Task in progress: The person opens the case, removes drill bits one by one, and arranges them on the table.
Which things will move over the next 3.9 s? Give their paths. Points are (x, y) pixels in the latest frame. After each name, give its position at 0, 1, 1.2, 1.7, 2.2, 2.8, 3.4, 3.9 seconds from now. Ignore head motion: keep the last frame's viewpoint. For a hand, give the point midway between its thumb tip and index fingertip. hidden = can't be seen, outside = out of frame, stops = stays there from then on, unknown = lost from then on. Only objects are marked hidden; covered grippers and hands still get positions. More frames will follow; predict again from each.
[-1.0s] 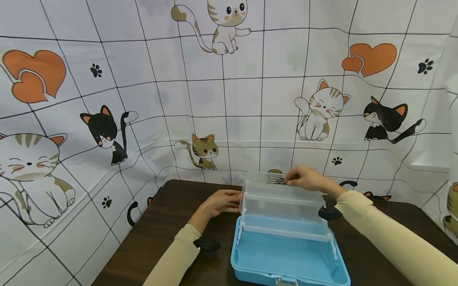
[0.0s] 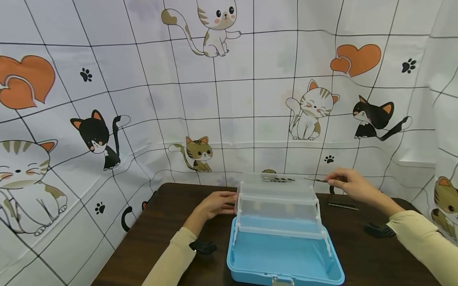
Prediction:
thin metal drill bit: (316, 180) (341, 205) stops
right hand: (322, 180) (348, 207) (347, 207) (346, 206) (346, 206) (331, 192) (304, 178) (279, 177)

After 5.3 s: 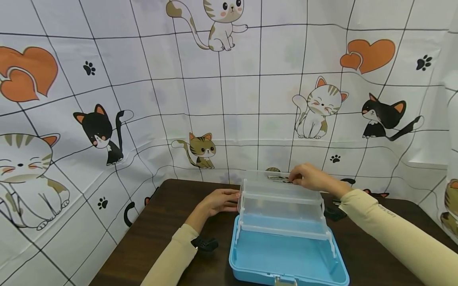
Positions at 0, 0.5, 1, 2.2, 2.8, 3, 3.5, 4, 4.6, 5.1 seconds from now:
thin metal drill bit: (281, 180) (285, 178) (311, 172) (345, 205) stops
right hand: (288, 182) (293, 176) (318, 172) (352, 208) (351, 210) (351, 211) (351, 210) (340, 194) (304, 177) (288, 179)

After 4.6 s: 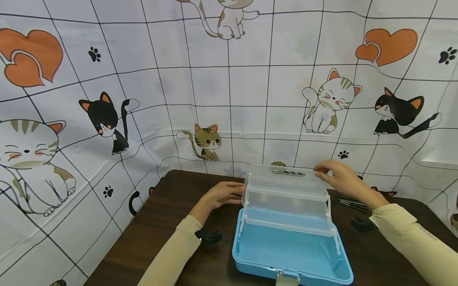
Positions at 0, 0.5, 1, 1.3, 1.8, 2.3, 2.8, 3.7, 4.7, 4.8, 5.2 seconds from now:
thin metal drill bit: (288, 172) (288, 172) (285, 175) (284, 175) (284, 173) (290, 174) (312, 175) (351, 205) stops
right hand: (311, 173) (294, 175) (293, 178) (291, 178) (292, 177) (299, 176) (323, 176) (356, 205) (357, 210) stops

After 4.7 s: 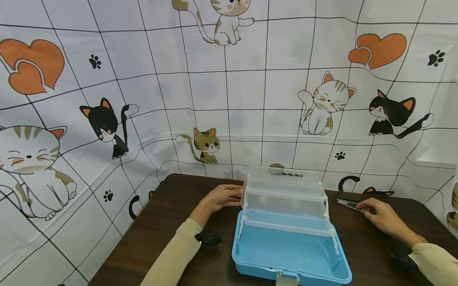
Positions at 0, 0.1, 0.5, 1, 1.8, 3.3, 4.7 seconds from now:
right hand: (355, 210) (355, 209) (355, 209) (341, 192) (300, 170) (288, 179) unknown

